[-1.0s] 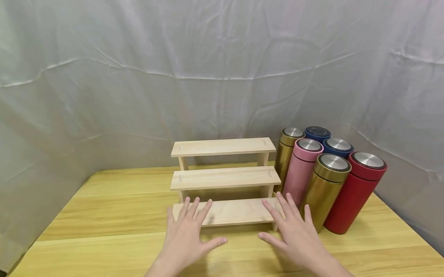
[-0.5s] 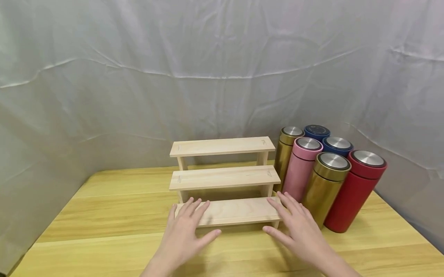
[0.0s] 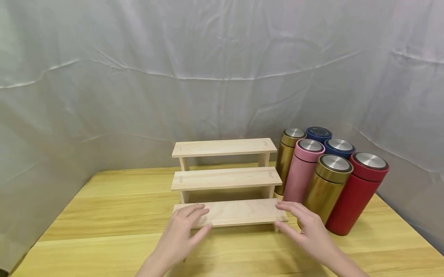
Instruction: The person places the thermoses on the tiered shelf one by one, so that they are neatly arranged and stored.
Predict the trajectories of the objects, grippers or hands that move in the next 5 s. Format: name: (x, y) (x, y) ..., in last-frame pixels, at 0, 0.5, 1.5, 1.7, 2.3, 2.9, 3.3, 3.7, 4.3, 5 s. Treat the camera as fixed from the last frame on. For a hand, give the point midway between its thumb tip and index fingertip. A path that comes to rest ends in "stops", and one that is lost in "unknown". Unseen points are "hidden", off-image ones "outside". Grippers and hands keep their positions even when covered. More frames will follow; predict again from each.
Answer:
left hand: (211, 218) (201, 215) (183, 209) (180, 207) (180, 209) (181, 212) stops
right hand: (276, 215) (293, 218) (330, 218) (341, 216) (371, 209) (380, 203) (372, 194) (363, 193) (357, 192) (365, 195)

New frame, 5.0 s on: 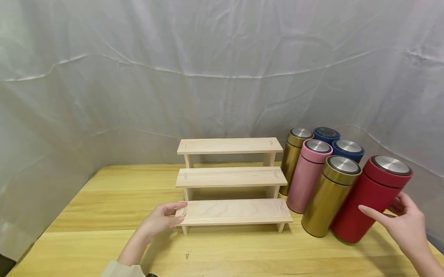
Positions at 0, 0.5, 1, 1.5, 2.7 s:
red thermos: (371, 200) (381, 202) (375, 205) (361, 201) (307, 178)
right hand: (373, 198) (382, 199) (375, 203) (361, 203) (310, 178)

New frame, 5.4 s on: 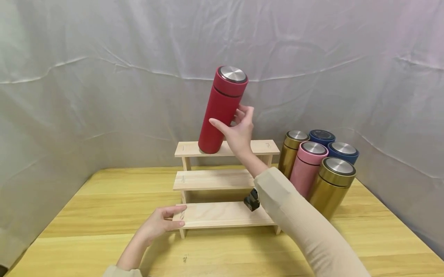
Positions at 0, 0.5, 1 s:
red thermos: (222, 110) (215, 108) (207, 108)
right hand: (226, 112) (218, 106) (211, 106)

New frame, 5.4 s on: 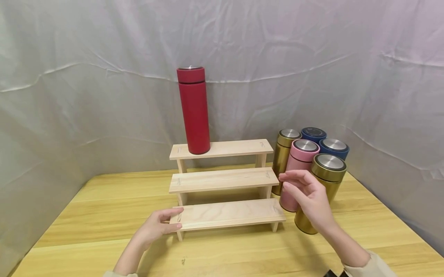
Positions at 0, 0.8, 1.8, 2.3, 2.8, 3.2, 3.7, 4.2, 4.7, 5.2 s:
gold thermos: (322, 192) (322, 192) (322, 192) (322, 192) (319, 194) (319, 194) (316, 194) (316, 187) (308, 179) (303, 168)
right hand: (289, 181) (312, 197) (339, 202) (333, 193) (323, 192) (323, 194) (323, 194) (321, 186) (312, 178) (308, 166)

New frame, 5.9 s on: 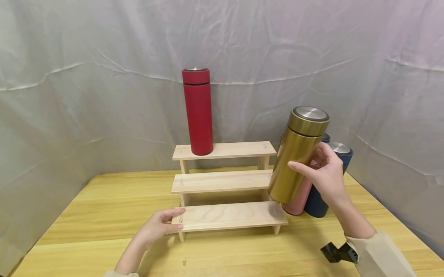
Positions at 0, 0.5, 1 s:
gold thermos: (297, 155) (284, 144) (276, 134)
right hand: (298, 153) (287, 140) (282, 133)

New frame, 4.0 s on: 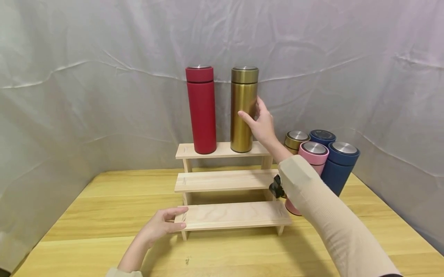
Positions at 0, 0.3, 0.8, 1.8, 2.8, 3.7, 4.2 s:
right hand: (249, 103) (252, 104) (258, 109) (271, 128) (277, 153) (295, 176) (311, 188)

